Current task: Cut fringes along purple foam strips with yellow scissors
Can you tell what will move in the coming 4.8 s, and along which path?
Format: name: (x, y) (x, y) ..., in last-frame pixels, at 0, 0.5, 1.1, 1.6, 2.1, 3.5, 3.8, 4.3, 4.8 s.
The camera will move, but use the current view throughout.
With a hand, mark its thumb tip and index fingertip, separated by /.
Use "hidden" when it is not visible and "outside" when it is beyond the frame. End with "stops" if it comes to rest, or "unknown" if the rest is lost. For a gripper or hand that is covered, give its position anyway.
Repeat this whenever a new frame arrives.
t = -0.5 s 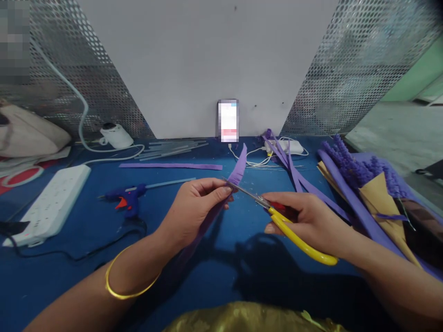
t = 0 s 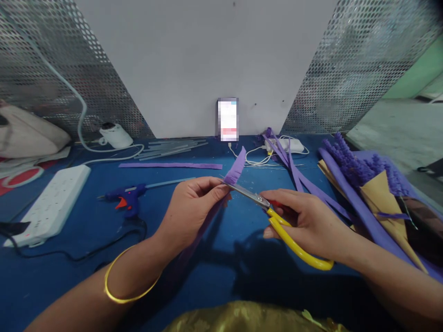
right hand: (258, 232)/(254, 204) (260, 232)/(255, 204) (260, 231)/(255, 211) (263, 233)/(268, 229) (263, 231)/(259, 216) (260, 231)/(256, 208) (261, 232)/(258, 216) (264, 233)/(271, 229) (262, 232)/(255, 207)

